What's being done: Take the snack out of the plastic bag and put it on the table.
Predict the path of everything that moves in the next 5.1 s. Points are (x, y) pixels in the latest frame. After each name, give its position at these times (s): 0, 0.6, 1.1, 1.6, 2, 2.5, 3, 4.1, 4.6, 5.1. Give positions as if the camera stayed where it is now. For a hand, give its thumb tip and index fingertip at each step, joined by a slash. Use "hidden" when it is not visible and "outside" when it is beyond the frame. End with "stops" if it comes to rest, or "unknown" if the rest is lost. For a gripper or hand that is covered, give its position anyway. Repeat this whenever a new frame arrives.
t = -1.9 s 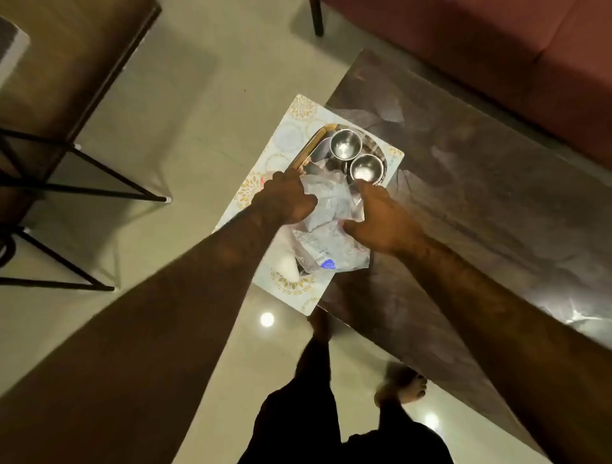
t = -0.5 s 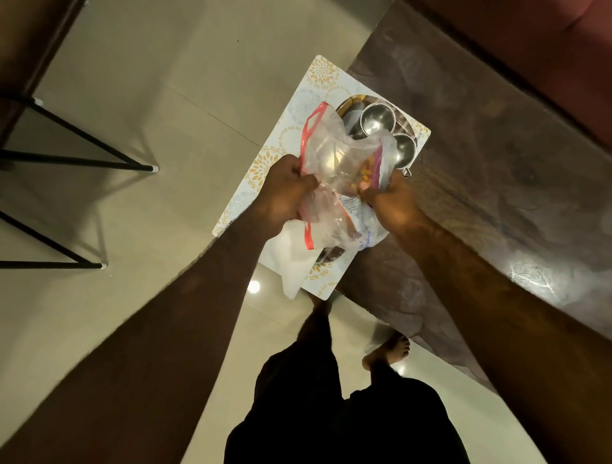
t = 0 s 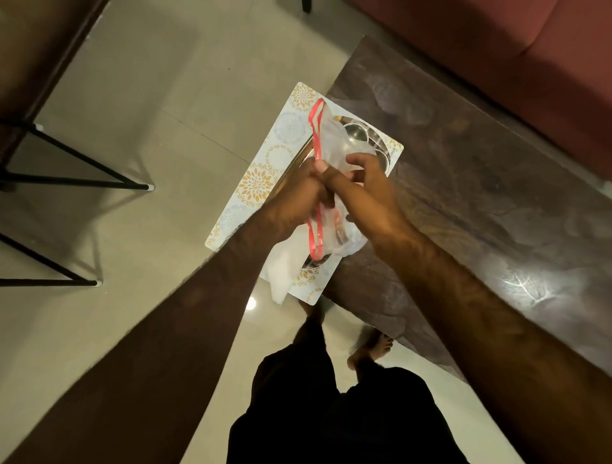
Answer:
clear plastic bag with red zip: (335, 177) (348, 177) (357, 186) (360, 185) (366, 184) (362, 217) (335, 235) (351, 187) (359, 191) (347, 182)
orange snack packet: hidden (326, 210) (338, 211) (328, 207) (341, 205) (363, 201) (376, 211) (401, 240) (383, 235) (398, 244)
pink snack packet: (338, 194) (435, 245) (420, 255) (378, 228) (379, 203) (400, 260) (416, 305) (399, 238) (405, 235) (428, 253)
left hand: (333, 195)/(349, 169) (300, 195)/(312, 189) (335, 231)/(337, 153) (329, 235)/(321, 147) (333, 232)/(325, 156) (342, 225)/(348, 175) (328, 191)/(335, 202) (312, 202)/(329, 166) (327, 220)/(338, 179) (328, 228)/(338, 168)
right hand: (320, 163)/(341, 157) (400, 186)/(387, 178) (357, 191)/(339, 180) (327, 227)/(342, 183) (325, 217)/(331, 215) (378, 199)/(357, 179) (389, 207)/(380, 182) (389, 266)/(400, 229) (380, 261)/(384, 231) (359, 200)/(336, 185)

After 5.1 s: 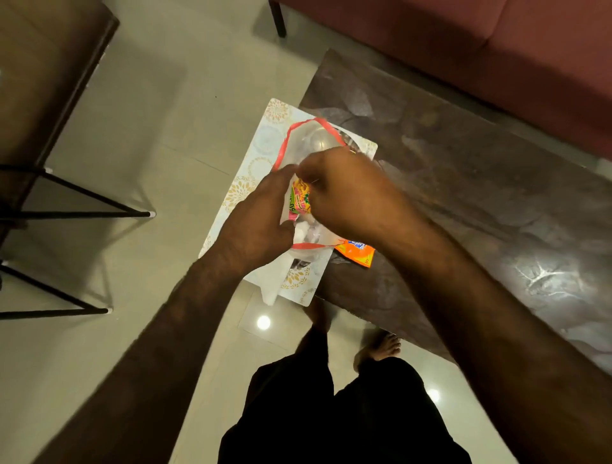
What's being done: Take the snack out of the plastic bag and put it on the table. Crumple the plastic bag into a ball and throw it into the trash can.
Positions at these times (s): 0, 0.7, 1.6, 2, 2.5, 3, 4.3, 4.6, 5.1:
clear plastic bag with red zip: (308, 177) (345, 193) (311, 186) (309, 184) (313, 183) (294, 183) (368, 234) (422, 245) (555, 303)
pink snack packet: (300, 198) (299, 215) (425, 186) (406, 260) (398, 260) stops
left hand: (296, 222)/(298, 166) (289, 222)/(285, 167) (280, 207)/(274, 148) (281, 213)/(281, 157) (278, 212)/(286, 155) (331, 211)/(301, 148) (413, 221)/(408, 205) (491, 297)/(519, 256) outside
right hand: (314, 190)/(295, 180) (291, 199)/(305, 188) (440, 190)/(441, 185) (411, 252)/(407, 250) (394, 223)/(401, 200) (298, 216)/(321, 157) (415, 257)/(412, 238) (550, 318)/(550, 246) outside

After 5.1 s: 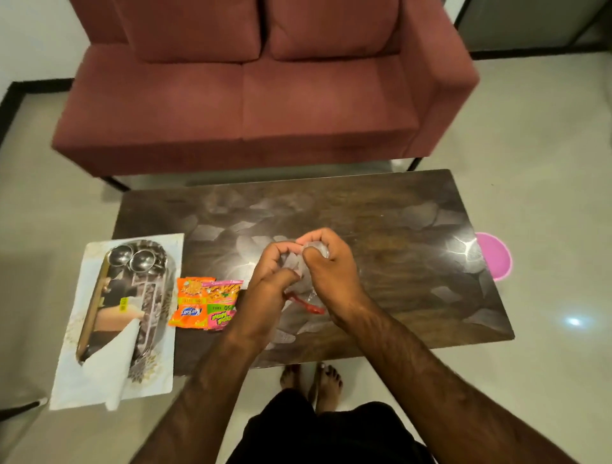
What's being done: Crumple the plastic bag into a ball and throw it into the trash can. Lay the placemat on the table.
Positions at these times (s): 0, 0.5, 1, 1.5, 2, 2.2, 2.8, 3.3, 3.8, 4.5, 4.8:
clear plastic bag with red zip: (304, 273) (372, 275) (411, 268) (503, 280) (481, 254) (465, 261) (465, 261) hidden hidden hidden hidden
white paper napkin: (113, 364) (113, 364) (113, 364) (113, 364) (113, 364) (113, 364) (113, 364) (113, 364) (113, 364) (86, 356) (119, 342)
left hand: (299, 280)/(309, 251) (390, 284)/(417, 264) (490, 263)/(508, 265) (567, 271)/(554, 261) (508, 305)/(511, 305) (496, 304)/(506, 302) (423, 297)/(428, 295) (282, 366)/(288, 359) (205, 370)/(211, 366) (116, 339)/(114, 335) (123, 360)/(110, 344)
right hand: (312, 253)/(302, 247) (395, 266)/(396, 246) (469, 289)/(486, 244) (559, 270)/(563, 254) (505, 256)/(521, 244) (513, 260)/(529, 245) (451, 259)/(446, 243) (315, 309)/(302, 299) (229, 327)/(217, 319) (148, 323)/(142, 316) (120, 352)/(132, 340)

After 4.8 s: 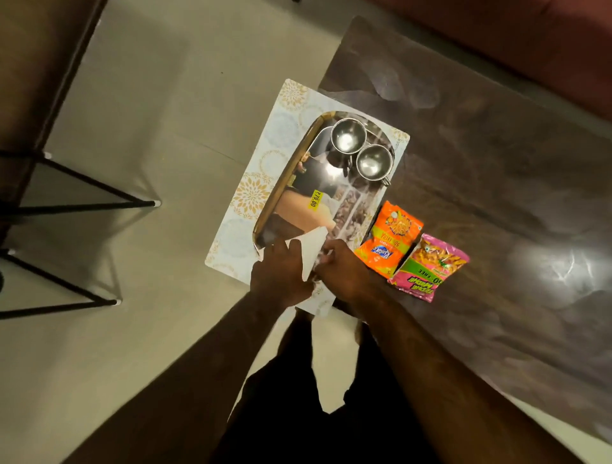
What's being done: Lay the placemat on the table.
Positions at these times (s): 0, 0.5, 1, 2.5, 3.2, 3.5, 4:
orange snack packet: (389, 239) (389, 239) (397, 239) (296, 202) (290, 208) (288, 203) (288, 211)
pink snack packet: (428, 267) (428, 267) (431, 267) (342, 217) (346, 224) (342, 220) (339, 218)
white paper napkin: (306, 247) (305, 264) (298, 268) stops
left hand: (312, 278)/(296, 243) (296, 250)/(280, 228) (385, 260)/(376, 243) (287, 208)/(268, 186) (285, 216)/(277, 200) (282, 211)/(275, 192) (246, 195)/(245, 186)
right hand: (315, 269)/(320, 253) (337, 245)/(331, 223) (422, 275)/(440, 266) (340, 219)/(359, 211) (343, 225)/(359, 216) (337, 223)/(355, 211) (333, 220)/(343, 216)

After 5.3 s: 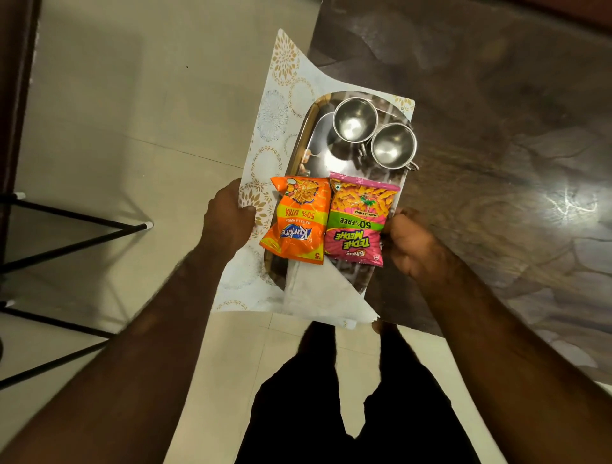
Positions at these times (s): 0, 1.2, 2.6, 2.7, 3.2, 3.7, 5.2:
white floral placemat: (301, 191) (145, 200) (494, 252) (534, 254) outside outside outside
left hand: (251, 206)/(247, 186) (45, 197)/(62, 167) (305, 249)/(310, 230) (364, 245)/(366, 229) outside/(598, 206) outside outside
right hand: (372, 231)/(368, 221) (431, 202)/(424, 191) outside outside outside outside outside

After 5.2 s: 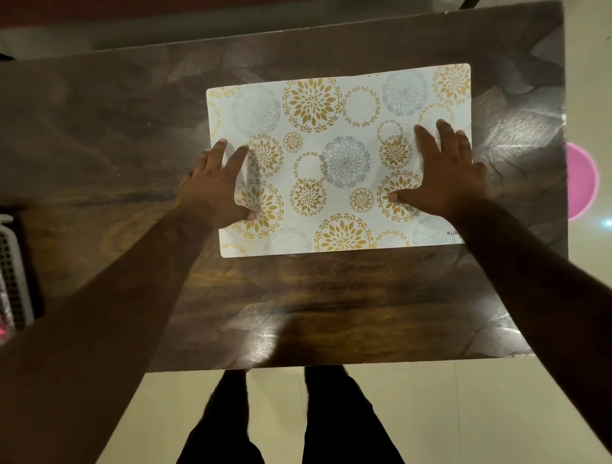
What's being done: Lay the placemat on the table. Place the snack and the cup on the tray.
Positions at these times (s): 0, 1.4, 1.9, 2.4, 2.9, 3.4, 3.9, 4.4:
white floral placemat: (342, 162) (259, 180) stops
steel serving tray: outside outside outside outside (3, 275) (78, 269) (83, 269) (59, 273)
white plastic basket: (13, 273) hidden hidden hidden outside outside outside outside
left hand: (256, 217)/(242, 145) outside outside outside outside outside outside (49, 373)/(57, 387)
right hand: (388, 196)/(422, 126) outside outside (3, 300)/outside (33, 293)/(19, 281) (110, 286)/(108, 273) (123, 286)/(126, 269) (78, 352)/(81, 339)

